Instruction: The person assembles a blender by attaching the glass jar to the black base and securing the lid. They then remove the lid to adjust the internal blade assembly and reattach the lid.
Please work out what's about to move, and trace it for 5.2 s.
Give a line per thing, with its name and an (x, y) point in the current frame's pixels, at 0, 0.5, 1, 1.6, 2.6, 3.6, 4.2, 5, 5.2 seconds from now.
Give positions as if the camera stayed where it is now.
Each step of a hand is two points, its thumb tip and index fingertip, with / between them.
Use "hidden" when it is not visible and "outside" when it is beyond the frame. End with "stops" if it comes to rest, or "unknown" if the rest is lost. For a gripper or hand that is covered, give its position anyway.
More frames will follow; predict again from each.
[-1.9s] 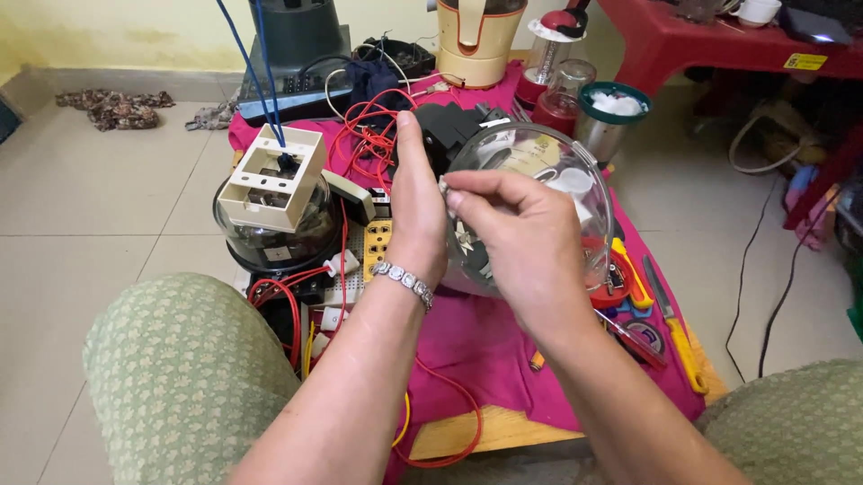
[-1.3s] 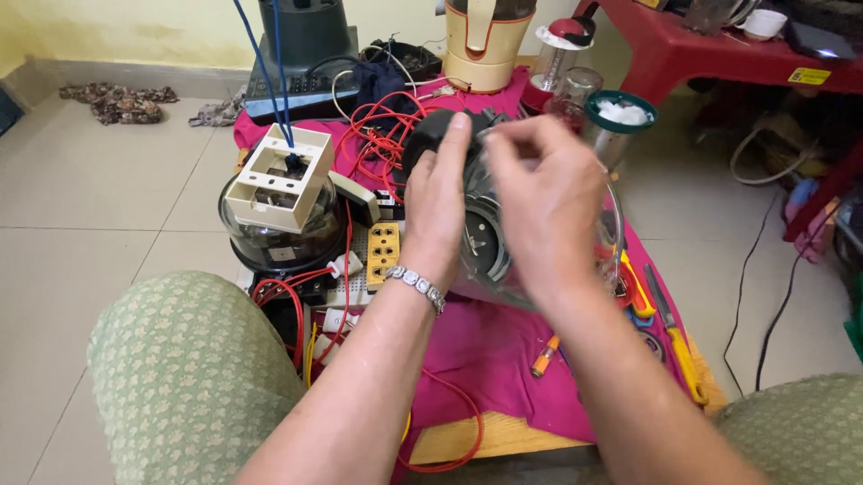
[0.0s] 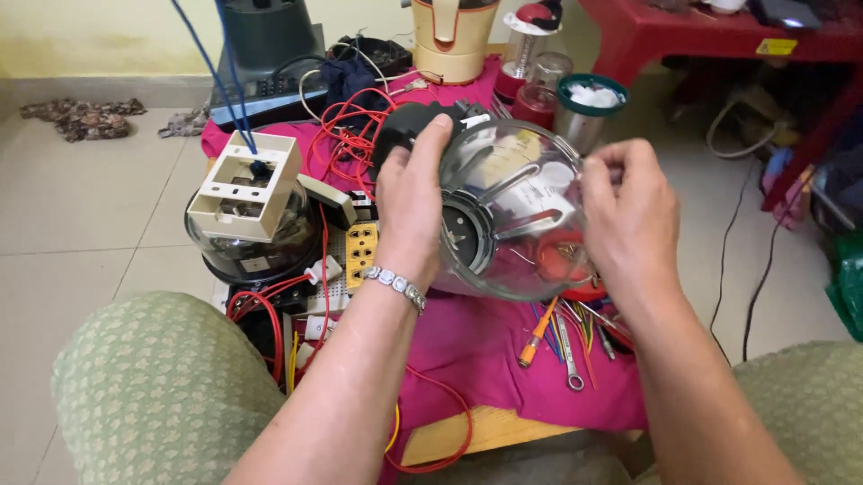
glass blender jar with black handle: (496, 209) (502, 206) (498, 202) (483, 218) (502, 233) (494, 237) (486, 234) (479, 241) (477, 232)
small dirty cotton wad: (583, 166) (585, 193) (587, 221) hidden (595, 184) (585, 187) (585, 183) (585, 179) (587, 195)
left hand: (462, 112)/(431, 140) (451, 114)/(437, 138) (447, 113)/(435, 137) (399, 126)/(410, 158) (531, 256)/(501, 208) (527, 252)/(481, 228) (527, 248)/(483, 225) (560, 232)/(555, 214) (561, 227)/(555, 207)
right hand: (589, 170)/(592, 166) (589, 197)/(592, 208) (572, 228)/(579, 263) (588, 169)/(580, 214) (609, 193)/(602, 181) (604, 194)/(584, 192) (588, 229)/(577, 205) (598, 183)/(581, 179) (591, 210)/(579, 192)

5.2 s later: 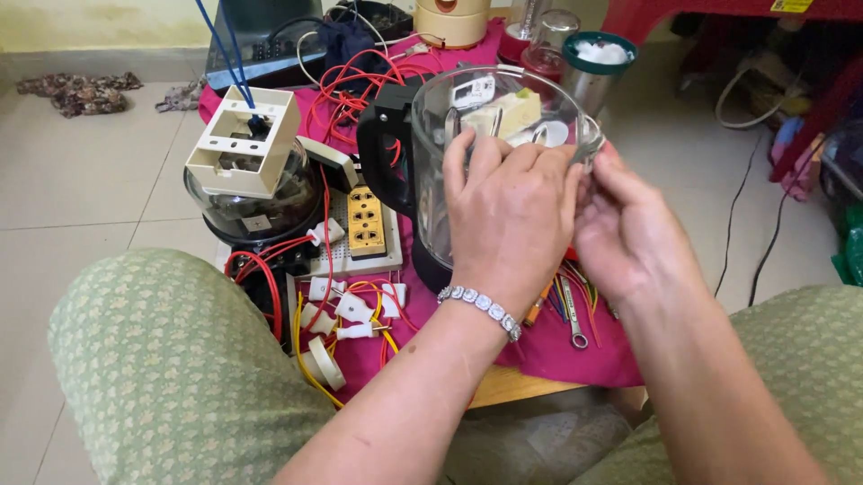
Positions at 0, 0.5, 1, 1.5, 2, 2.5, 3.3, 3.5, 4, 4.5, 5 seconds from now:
glass blender jar with black handle: (485, 178) (485, 170) (476, 170) (478, 174) (480, 172) (477, 175) (477, 173) (475, 172) (482, 158) (497, 156) (507, 149)
small dirty cotton wad: (597, 144) (601, 123) (593, 115) (591, 147) (586, 90) (589, 142) (581, 143) (579, 143) (586, 129) (593, 117) (618, 112)
left hand: (573, 167)/(567, 147) (571, 160)/(564, 145) (568, 154)/(561, 139) (572, 154)/(563, 151) (573, 154)/(564, 149) (578, 146)/(561, 148) (572, 144)/(560, 153) (565, 149)/(561, 159) (570, 149)/(562, 157) (585, 149)/(573, 144) (594, 156)/(572, 145)
right hand: (602, 159)/(588, 142) (603, 134)/(592, 117) (592, 125)/(579, 120) (603, 153)/(596, 141) (593, 101)/(578, 95) (593, 135)/(593, 147) (589, 135)/(584, 140) (589, 148)/(589, 138) (599, 145)/(596, 140) (600, 121)/(594, 114) (643, 122)/(630, 104)

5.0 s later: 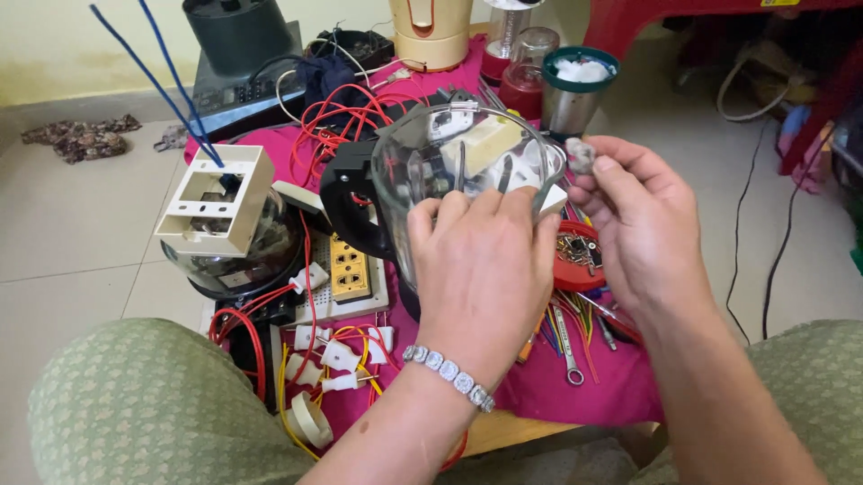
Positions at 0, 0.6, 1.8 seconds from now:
small dirty cotton wad: (580, 155) (558, 160) hidden
left hand: (549, 214)/(528, 199) (545, 190)/(541, 171) (538, 189)/(536, 181)
right hand: (606, 164)/(592, 145) (570, 171)/(566, 158) (567, 170)/(549, 152)

